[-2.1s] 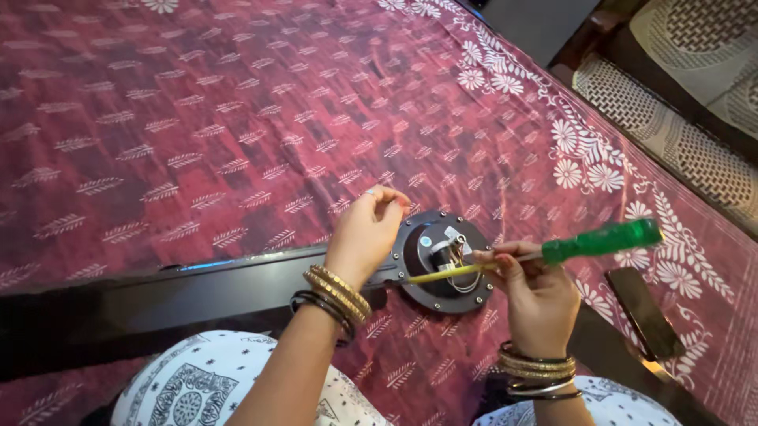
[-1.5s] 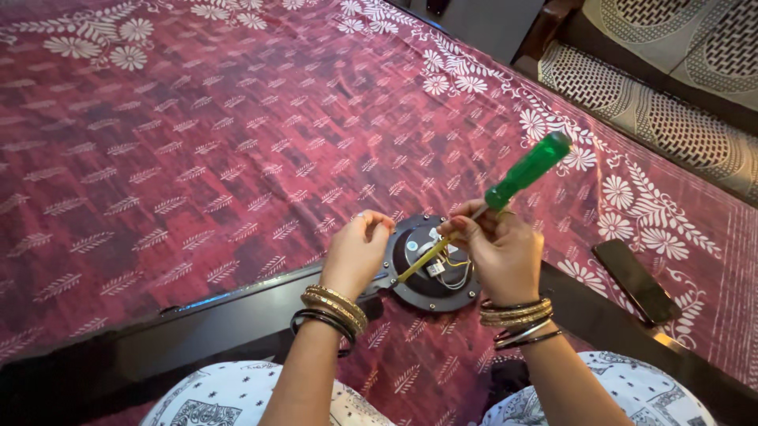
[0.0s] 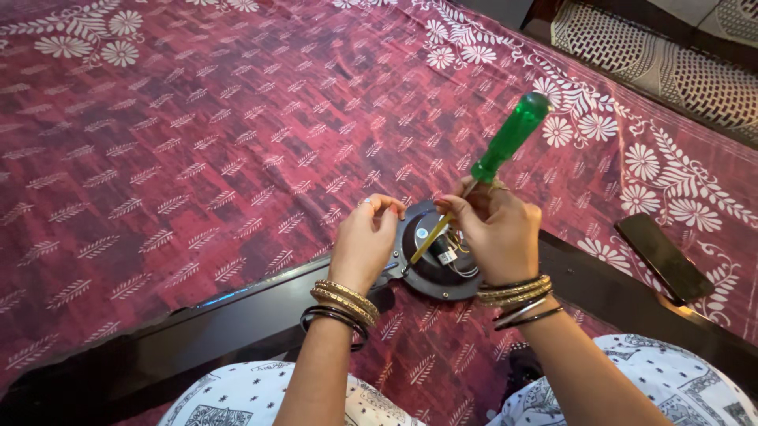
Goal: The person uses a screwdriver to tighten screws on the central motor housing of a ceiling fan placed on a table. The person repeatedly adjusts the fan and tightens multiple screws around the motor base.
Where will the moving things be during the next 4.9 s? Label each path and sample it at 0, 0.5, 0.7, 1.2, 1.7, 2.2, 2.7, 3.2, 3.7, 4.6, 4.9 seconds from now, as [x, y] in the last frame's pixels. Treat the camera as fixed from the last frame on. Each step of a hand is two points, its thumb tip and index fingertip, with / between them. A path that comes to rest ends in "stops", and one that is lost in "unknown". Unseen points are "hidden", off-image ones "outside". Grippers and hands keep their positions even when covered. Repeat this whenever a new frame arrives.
green-handled screwdriver with yellow shaft: [476, 182] [471, 189] [467, 194] [448, 198] [425, 197] [423, 193] [431, 218] [387, 232] [369, 233] [383, 238] [388, 239]
left hand: [392, 208]/[399, 210] [447, 184]/[452, 154] [499, 144]/[506, 110] [493, 88]/[495, 138] [438, 89]/[447, 161] [452, 78]/[456, 136] [487, 144]/[480, 164] [389, 174]/[385, 194] [315, 160]/[327, 208] [350, 176]/[351, 217] [358, 179]/[358, 220]
right hand: [453, 196]/[455, 192] [455, 202]/[454, 196] [443, 208]/[444, 197] [419, 228]/[414, 219] [413, 225]/[413, 218] [415, 226]/[412, 220] [428, 237]/[410, 242] [439, 283]/[432, 271] [447, 308]/[429, 293] stops

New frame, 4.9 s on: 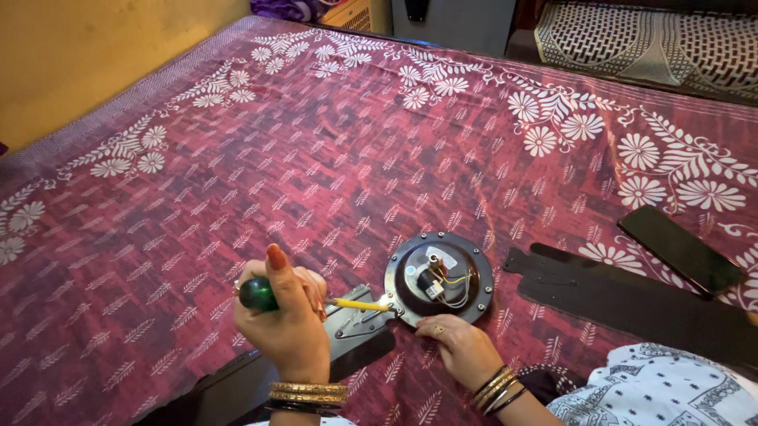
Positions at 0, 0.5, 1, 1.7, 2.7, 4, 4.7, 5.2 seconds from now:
green-handled screwdriver with yellow shaft: [315, 301] [322, 300] [345, 281] [400, 268] [475, 353] [487, 254] [488, 247] [443, 242]
left hand: [273, 253]/[287, 287] [273, 252]/[287, 286] [327, 225]/[332, 255] [421, 271]/[404, 276] unknown
right hand: [441, 342]/[421, 332] [439, 341]/[421, 331] [437, 338]/[421, 330] [432, 336]/[418, 328] [466, 358]/[448, 339] [442, 294]/[418, 283] [445, 295]/[420, 282] [415, 303]/[426, 297]

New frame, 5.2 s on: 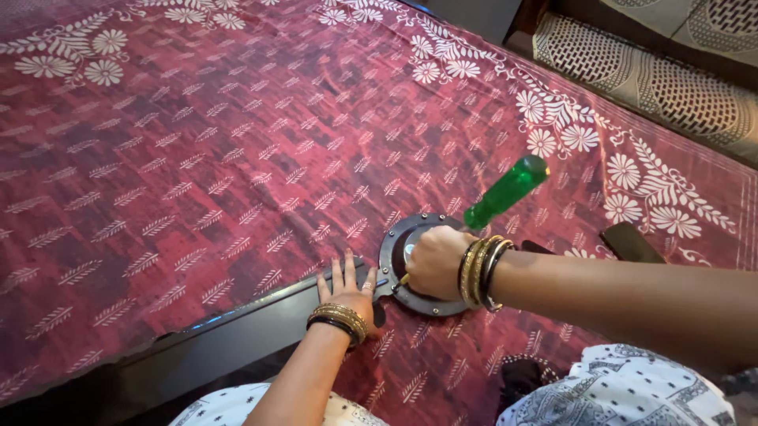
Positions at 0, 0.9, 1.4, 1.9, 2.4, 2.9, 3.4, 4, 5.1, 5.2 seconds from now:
green-handled screwdriver with yellow shaft: [471, 222] [405, 214] [382, 215] [386, 233] [417, 219] [405, 246] [342, 272] [335, 275] [428, 263] [453, 266]
left hand: [381, 335]/[372, 265] [382, 302]/[370, 261] [352, 232]/[370, 205] [394, 224]/[413, 179] [440, 215]/[442, 164] [420, 237]/[428, 200] [220, 228]/[310, 263] [204, 245]/[297, 291] [368, 251]/[423, 257] [404, 251]/[445, 260]
right hand: [432, 278]/[443, 274] [386, 281]/[387, 263] [377, 278]/[379, 269] [389, 288]/[392, 281] [391, 266]/[382, 265] [412, 326]/[399, 316] [423, 353]/[407, 317] [416, 352]/[405, 319] [413, 351]/[405, 325] [414, 351]/[405, 326]

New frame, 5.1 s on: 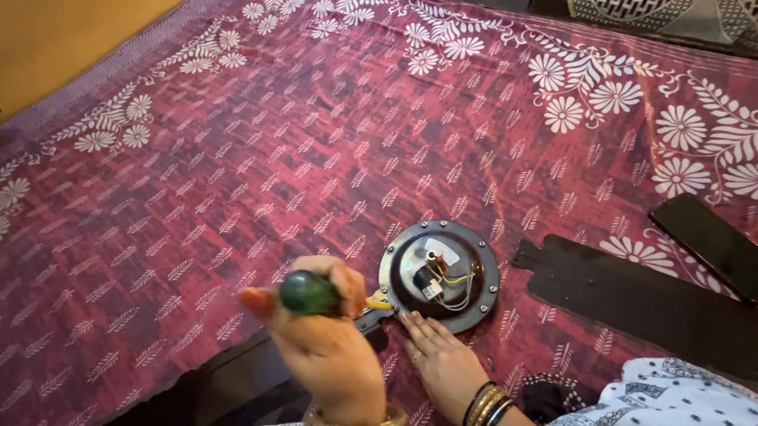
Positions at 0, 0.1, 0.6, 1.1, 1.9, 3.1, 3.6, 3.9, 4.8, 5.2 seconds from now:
green-handled screwdriver with yellow shaft: [336, 298] [358, 301] [325, 279] [275, 292] [448, 364] [280, 281] [300, 281] [307, 282] stops
left hand: [249, 300]/[339, 289] [275, 300]/[363, 290] [200, 263]/[301, 266] [144, 268]/[227, 284] [478, 397]/[504, 369] [266, 256]/[264, 249] [291, 260]/[285, 248] [300, 261]/[293, 251] [299, 272]/[291, 257] [308, 274]/[300, 262]
right hand: [418, 365]/[410, 337] [419, 365]/[410, 338] [418, 361]/[411, 339] [423, 365]/[409, 343] [446, 302]/[414, 301] [443, 350]/[420, 327] [448, 356]/[418, 330] [447, 356]/[417, 330] [443, 353]/[419, 332] [441, 350]/[419, 331]

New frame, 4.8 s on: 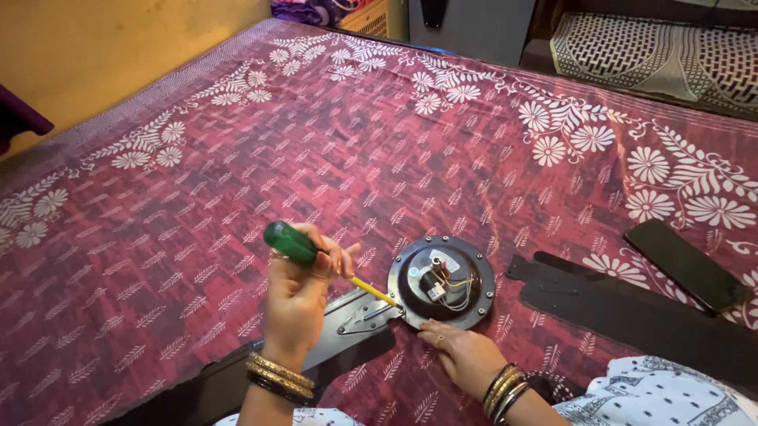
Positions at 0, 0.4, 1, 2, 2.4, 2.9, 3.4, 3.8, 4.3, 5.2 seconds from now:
green-handled screwdriver with yellow shaft: [334, 267] [338, 266] [343, 269] [363, 267] [363, 298] [414, 361] [448, 377] [392, 281] [370, 266] [377, 270]
left hand: [329, 255]/[321, 244] [336, 257]/[328, 249] [334, 258]/[331, 256] [293, 231]/[344, 262] [313, 253]/[338, 312] [422, 354]/[426, 358] [493, 376]/[506, 367] [403, 284]/[411, 275] [350, 277]/[344, 223] [359, 270]/[346, 228]
right hand: [444, 353]/[422, 333] [442, 350]/[422, 333] [439, 346]/[418, 330] [439, 342]/[421, 330] [438, 340]/[420, 330] [431, 336]/[424, 314] [440, 340]/[421, 335] [407, 323]/[405, 310] [400, 304]/[391, 306] [406, 296]/[388, 298]

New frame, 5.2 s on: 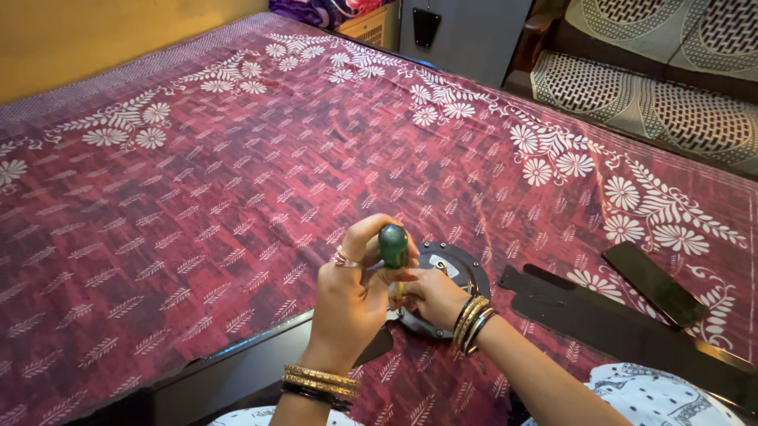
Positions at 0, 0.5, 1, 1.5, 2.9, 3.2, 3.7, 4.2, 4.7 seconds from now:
green-handled screwdriver with yellow shaft: [396, 267] [400, 274] [404, 271] [412, 262] [478, 284] [496, 407] [464, 400] [336, 312] [352, 303]
left hand: [394, 262]/[392, 220] [411, 267]/[402, 225] [412, 264]/[413, 219] [422, 263]/[440, 223] [544, 273]/[541, 290] [493, 302]/[488, 322] [418, 321]/[415, 357] [314, 281]/[322, 325] [299, 275]/[311, 318]
right hand: [410, 297]/[393, 298] [411, 301]/[406, 304] [409, 305]/[396, 303] [410, 306]/[402, 306] [447, 269]/[441, 272] [436, 353]/[421, 334] [427, 342]/[421, 320] [419, 331]/[412, 308] [420, 332]/[412, 309]

